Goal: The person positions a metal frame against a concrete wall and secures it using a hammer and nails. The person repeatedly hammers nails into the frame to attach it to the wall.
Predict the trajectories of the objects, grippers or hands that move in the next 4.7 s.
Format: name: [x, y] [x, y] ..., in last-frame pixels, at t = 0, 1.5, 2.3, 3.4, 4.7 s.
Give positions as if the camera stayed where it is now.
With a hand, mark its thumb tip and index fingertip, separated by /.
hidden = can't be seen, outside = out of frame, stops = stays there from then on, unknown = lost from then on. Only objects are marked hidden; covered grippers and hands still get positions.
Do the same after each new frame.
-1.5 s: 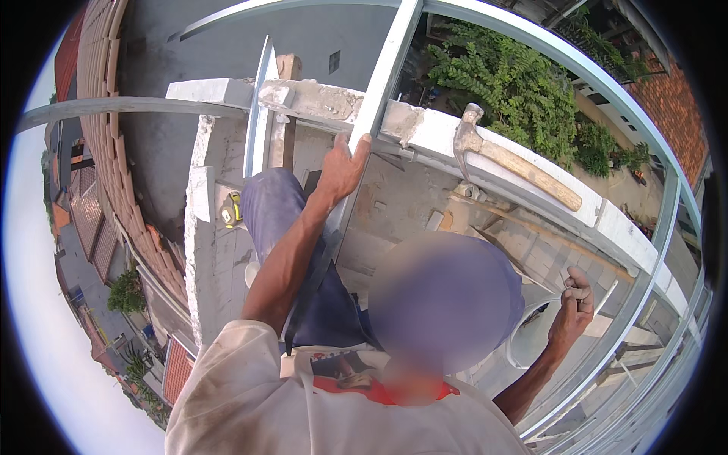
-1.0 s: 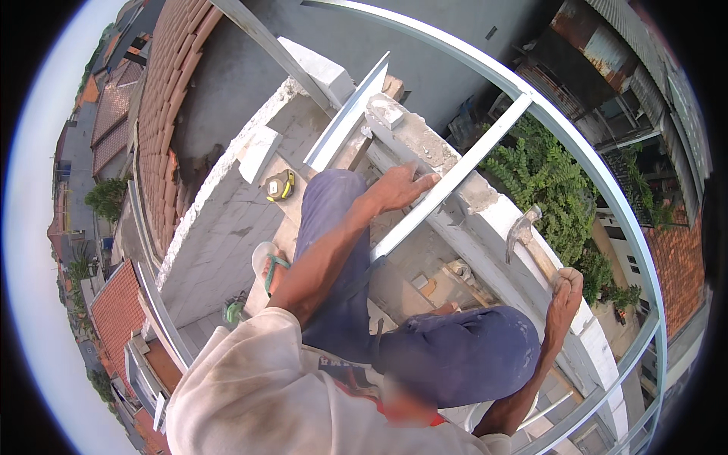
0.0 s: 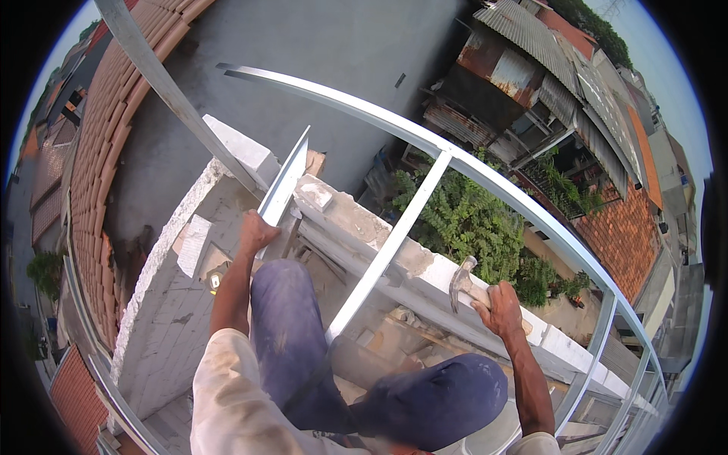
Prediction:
claw hammer with wooden handle: [483, 299] [437, 283] outside outside [502, 454]
short metal channel piece: [286, 180] [407, 206] [404, 209] [588, 360] [588, 362]
left hand: [278, 229]/[258, 221] [380, 279]/[369, 256] [379, 276]/[363, 247] [563, 365]/[574, 343] [572, 373]/[588, 345]
right hand: [476, 307]/[492, 296] [457, 300]/[466, 301] outside [527, 449]/outside [529, 444]/[520, 453]

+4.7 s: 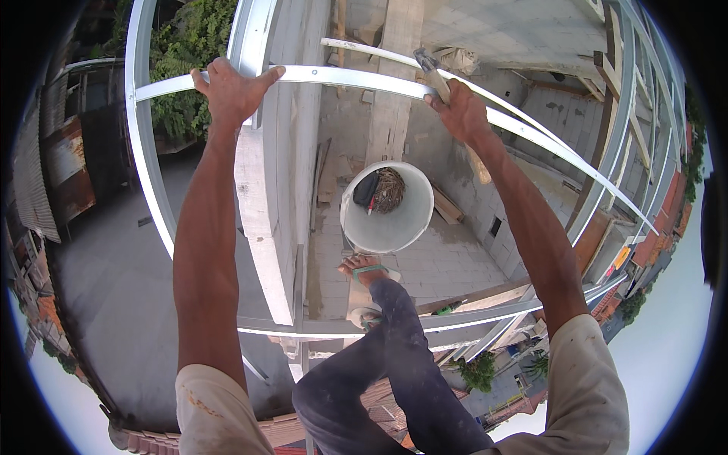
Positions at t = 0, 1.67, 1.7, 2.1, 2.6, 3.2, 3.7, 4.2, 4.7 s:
claw hammer with wooden handle: [450, 102] [372, 270] [368, 272] [358, 262] [371, 265] [564, 265] hidden outside outside
short metal channel piece: [253, 28] [251, 66] [250, 67] [254, 47] [259, 23] [263, 2] outside [265, 10] [263, 13]
white plastic bucket: [387, 207] [387, 207] [387, 207] [388, 207] [388, 207] [429, 207] [554, 42] outside outside
left hand: [280, 74]/[225, 66] [279, 77]/[222, 60] [277, 77]/[220, 60] [271, 70]/[220, 58] [281, 77]/[223, 71] [282, 74]/[230, 69] [282, 76]/[235, 69] [278, 95]/[225, 80] [279, 96]/[224, 73]
right hand: [426, 98]/[447, 92] [377, 283]/[373, 261] [372, 285]/[368, 262] [363, 279]/[363, 253] [375, 281]/[379, 264] [525, 294]/[535, 283] [669, 91]/[666, 95] outside outside

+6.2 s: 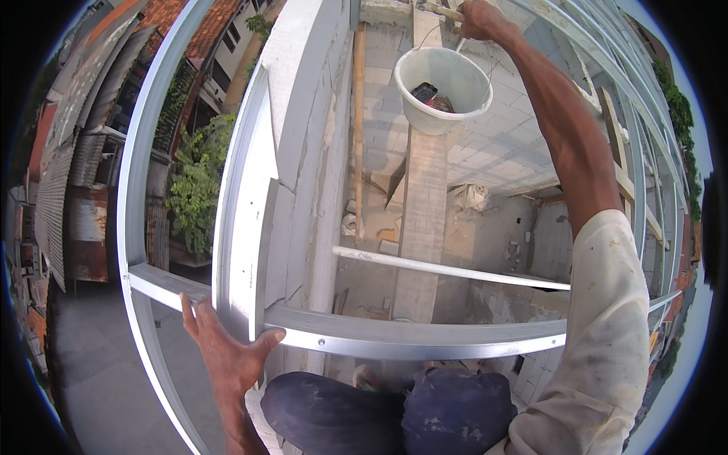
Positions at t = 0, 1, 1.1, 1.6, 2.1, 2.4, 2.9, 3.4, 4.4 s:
claw hammer with wooden handle: [447, 13] [454, 113] [445, 163] [430, 194] [440, 213] stops
short metal channel piece: [246, 205] [241, 211] [244, 210] [242, 217] [243, 221] [242, 221] [245, 215] [245, 224] [248, 215]
white plastic bucket: [441, 89] [443, 104] stops
thin white pipe: [461, 273] [461, 273] [461, 273] [461, 273] [466, 279] [483, 257] [493, 187] [475, 208] [475, 208]
left hand: [285, 336]/[202, 301] [283, 333]/[198, 299] [284, 332]/[199, 298] [282, 330]/[198, 297] [277, 327]/[195, 296] [271, 328]/[196, 300] [281, 328]/[196, 297] [280, 327]/[200, 301] [266, 326]/[208, 300]
right hand: [464, 27]/[461, 19] [471, 134]/[468, 120] [461, 178]/[459, 166] [430, 197]/[450, 186] [446, 280]/[452, 261] [468, 253]/[472, 239] [472, 175]/[479, 168] [429, 232]/[425, 223] [384, 259]/[381, 224]

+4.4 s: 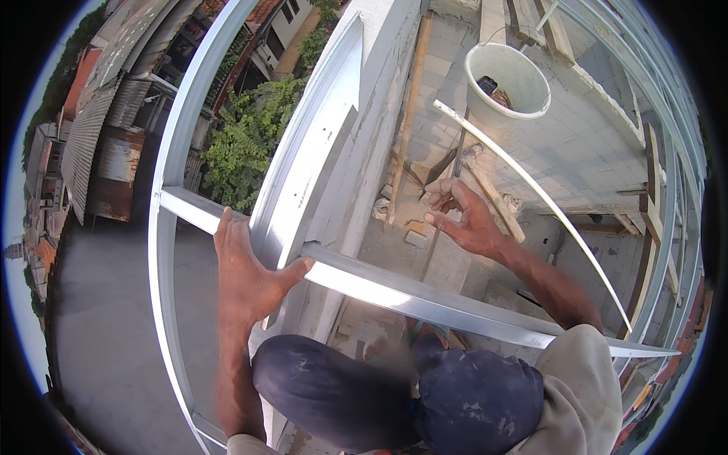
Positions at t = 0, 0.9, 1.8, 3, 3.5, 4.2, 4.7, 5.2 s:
short metal channel piece: [307, 148] [398, 104] [331, 231] [333, 227] [326, 231] [332, 225] stops
left hand: [298, 263]/[243, 226] [257, 229]/[178, 175] [324, 281]/[317, 243] [323, 266]/[338, 243] [309, 269]/[321, 237] [301, 273]/[328, 238] [302, 268]/[324, 240] [306, 267]/[323, 241]
right hand: [431, 221]/[434, 188] [413, 122]/[398, 93] [361, 210]/[358, 199] [356, 209]/[356, 204] [358, 207]/[357, 202] [371, 208]/[370, 189] [477, 211]/[478, 200] [480, 219]/[486, 212]

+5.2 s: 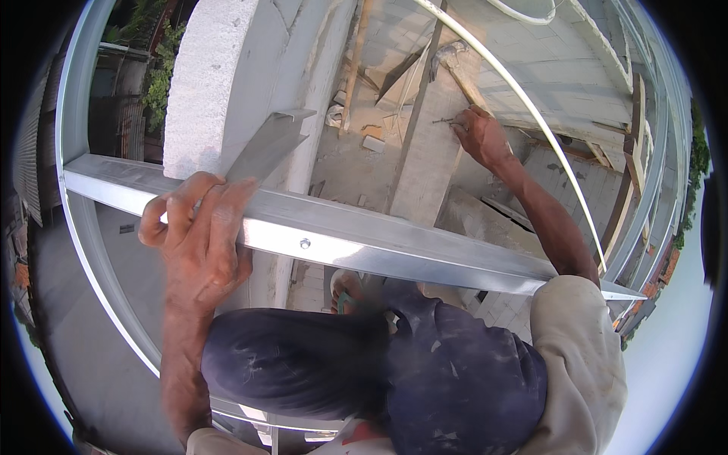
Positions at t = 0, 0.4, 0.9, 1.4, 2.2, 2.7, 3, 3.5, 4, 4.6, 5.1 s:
small steel nail: [446, 121] [448, 120] [415, 120] [311, 134] [300, 129] [293, 133] [294, 133] [303, 132] [299, 129] stops
left hand: [235, 218]/[247, 182] [235, 220]/[247, 179] [229, 232]/[243, 185] [237, 222]/[246, 185] [237, 220]/[246, 184] [239, 219]/[247, 186] [237, 218]/[246, 186] [237, 222]/[246, 186] [237, 222]/[247, 186] [236, 225]/[247, 188] [242, 231]/[249, 190]
right hand: [457, 129]/[463, 121] [457, 126]/[466, 114] [414, 128]/[412, 117] [316, 132]/[319, 133] [309, 131]/[307, 141] [302, 137]/[316, 150] [300, 140]/[305, 146] [310, 134]/[314, 140] [307, 133]/[314, 141] [306, 132]/[311, 135] [304, 132]/[302, 141]

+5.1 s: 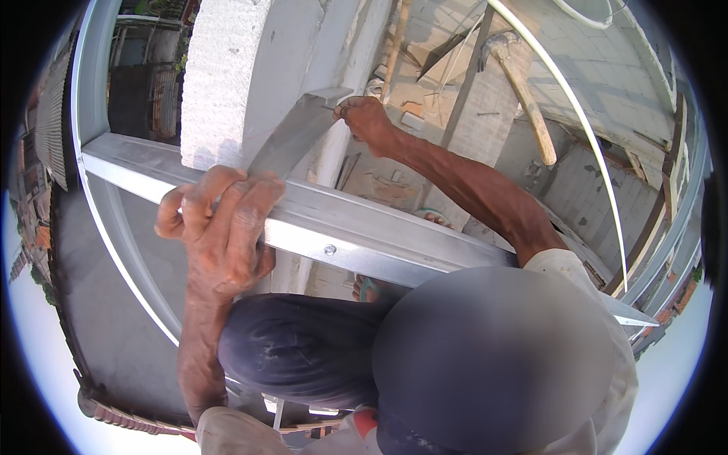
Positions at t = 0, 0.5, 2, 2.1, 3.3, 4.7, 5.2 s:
claw hammer with wooden handle: [522, 93] [522, 93] [474, 69] [466, 71] [402, 69] [394, 67] [414, 88]
short metal channel piece: [291, 136] [286, 140] [280, 147] [280, 147] [268, 154] [271, 150] [274, 148]
small steel nail: [331, 109] [322, 110] [307, 125] stops
left hand: [264, 220]/[273, 183] [270, 218]/[273, 184] [270, 202]/[279, 183] stops
right hand: [339, 111]/[337, 120] [339, 105]/[340, 116] [481, 85]/[481, 52] [474, 86]/[470, 55] [413, 83]/[408, 81] [401, 84]/[402, 87] [411, 97]/[417, 100]

